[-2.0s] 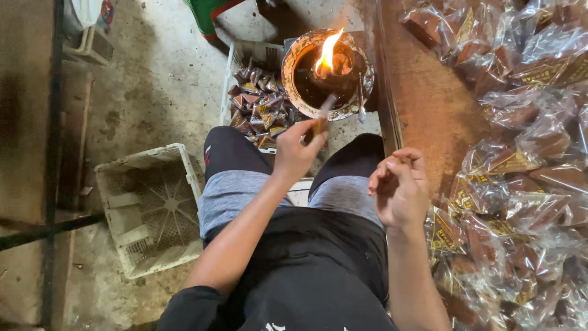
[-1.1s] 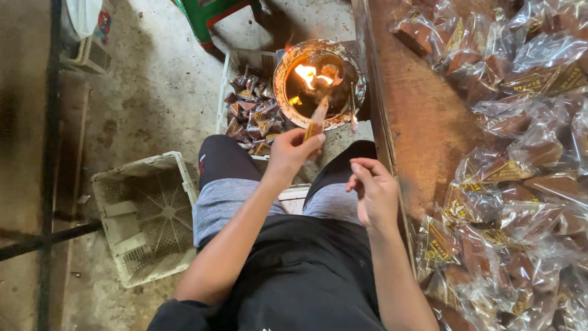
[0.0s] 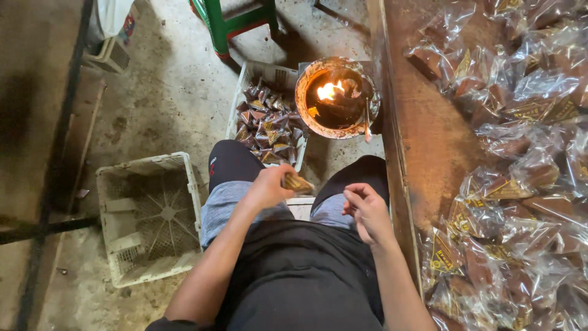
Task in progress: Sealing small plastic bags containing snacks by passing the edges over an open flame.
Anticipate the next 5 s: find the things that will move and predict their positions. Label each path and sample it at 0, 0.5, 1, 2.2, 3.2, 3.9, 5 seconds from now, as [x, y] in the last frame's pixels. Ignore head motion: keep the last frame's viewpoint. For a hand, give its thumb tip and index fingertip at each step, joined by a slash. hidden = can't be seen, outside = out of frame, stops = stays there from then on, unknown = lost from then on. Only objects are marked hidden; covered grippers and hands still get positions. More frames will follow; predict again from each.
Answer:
triangular brown snack in clear bag: [468, 220] [468, 220] [471, 203] [331, 186] [344, 216] [342, 207] [343, 201]
left hand: [294, 194]/[296, 175] [264, 152]/[247, 130] [274, 156]/[273, 147] [347, 201]/[346, 175] [342, 189]/[345, 194] [338, 179]/[339, 196] [343, 193]/[339, 190]
right hand: [344, 193]/[347, 188] [415, 195]/[418, 194] [454, 201]/[478, 203] [346, 197]/[347, 196] [353, 207]/[357, 213] [347, 228]/[353, 207] [351, 210]/[377, 168]

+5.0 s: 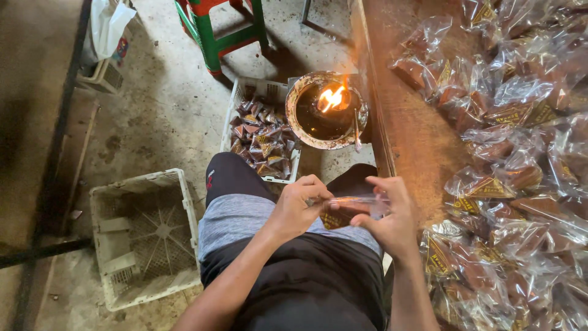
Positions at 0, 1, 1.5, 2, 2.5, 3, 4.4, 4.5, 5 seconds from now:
triangular brown snack in clear bag: [338, 211] [333, 189] [326, 187] [337, 183] [313, 179] [316, 176] [319, 187] stops
left hand: [337, 204]/[334, 201] [331, 189]/[325, 186] [315, 165]/[307, 167] [335, 197]/[343, 168] [326, 173]/[325, 174] [332, 176]/[330, 178] [335, 199]/[332, 181] [331, 202]/[331, 177] [325, 196]/[330, 164]
right hand: [346, 220]/[369, 178] [349, 196]/[358, 181] [344, 195]/[355, 213] [354, 188]/[366, 180] [375, 188]/[373, 174] [375, 180]/[383, 142] [333, 175]/[337, 177] [332, 179]/[336, 185] [326, 184]/[341, 178]

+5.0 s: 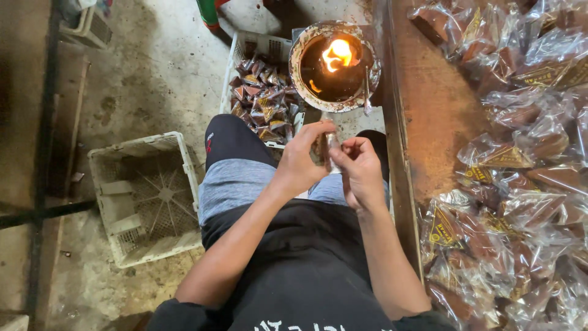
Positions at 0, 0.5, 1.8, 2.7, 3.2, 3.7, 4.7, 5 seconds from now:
triangular brown snack in clear bag: [325, 150] [267, 99] hidden hidden hidden hidden hidden hidden
triangular brown snack in clear bag: [502, 155] [502, 155] [339, 179] [357, 198] [341, 186] [344, 177] [346, 174] [340, 165]
left hand: [327, 162]/[334, 127] [274, 140]/[259, 105] [348, 164]/[350, 156] [348, 172]/[348, 184] [337, 178]/[334, 174] [340, 171]/[335, 172] [332, 162]/[330, 166] [328, 157]/[323, 160]
right hand: [330, 149]/[345, 143] [409, 158]/[419, 154] [340, 180]/[354, 153] [383, 156]/[376, 169] [374, 181]/[382, 182] [369, 174]/[377, 154] [373, 162]/[380, 174] [364, 168]/[369, 156]

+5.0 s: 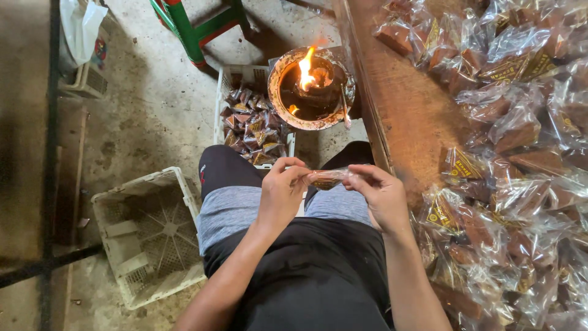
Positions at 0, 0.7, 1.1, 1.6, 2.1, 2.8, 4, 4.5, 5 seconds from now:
triangular brown snack in clear bag: [324, 179] [322, 176] [325, 169] [302, 125] [299, 125] [325, 173] hidden hidden hidden
left hand: [313, 173]/[309, 176] [307, 166]/[313, 157] [336, 170]/[333, 152] [309, 104]/[314, 114] [307, 102]/[311, 114] [336, 180]/[334, 169] [285, 179]/[267, 155] [280, 168]/[271, 159] [280, 165]/[275, 157]
right hand: [350, 178]/[353, 167] [344, 173]/[352, 182] [353, 171]/[363, 164] [385, 180]/[386, 175] [378, 178]/[379, 174] [335, 162]/[336, 165] [371, 184]/[373, 181] [357, 187]/[359, 187] [359, 189]/[360, 190]

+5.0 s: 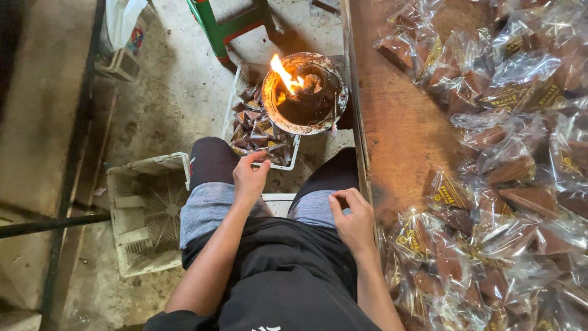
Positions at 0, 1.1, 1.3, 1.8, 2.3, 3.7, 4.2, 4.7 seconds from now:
triangular brown snack in clear bag: [510, 169] [510, 169] [510, 169] [508, 159] [328, 204] [279, 205] [288, 185] [290, 166]
left hand: [268, 162]/[264, 154] [258, 160]/[260, 154] [258, 160]/[261, 156] [257, 158]/[259, 154] [299, 210]/[303, 178] [271, 190]/[273, 191] [274, 181]/[271, 177] [272, 151]/[276, 156]
right hand: [331, 196]/[332, 197] [513, 173]/[522, 174] [466, 140]/[544, 120] [489, 173]/[512, 166] [330, 190]/[324, 189] [286, 205]/[292, 205] [319, 166]/[324, 161] [315, 167]/[318, 174]

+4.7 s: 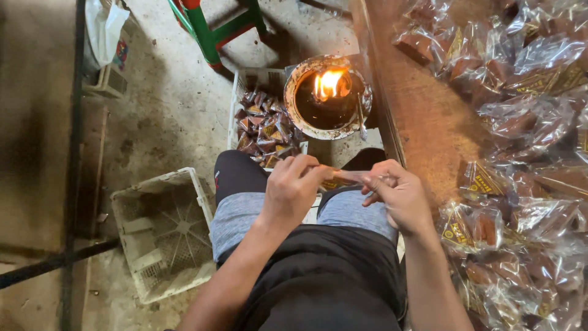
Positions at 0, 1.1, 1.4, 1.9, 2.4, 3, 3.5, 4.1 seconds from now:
triangular brown snack in clear bag: [336, 179] [326, 165] [339, 177] [318, 138] [312, 135] [339, 196] [323, 205] hidden
left hand: [325, 168]/[330, 173] [315, 152]/[308, 152] [348, 176]/[344, 156] [321, 124]/[324, 133] [318, 120]/[317, 128] [350, 202]/[344, 183] [330, 221]/[333, 187] [310, 188]/[300, 168]
right hand: [363, 177]/[367, 183] [360, 166]/[360, 177] [352, 171]/[362, 165] [401, 186]/[402, 179] [391, 192]/[391, 187] [346, 183]/[348, 186] [329, 206]/[349, 191] [479, 228]/[498, 224]

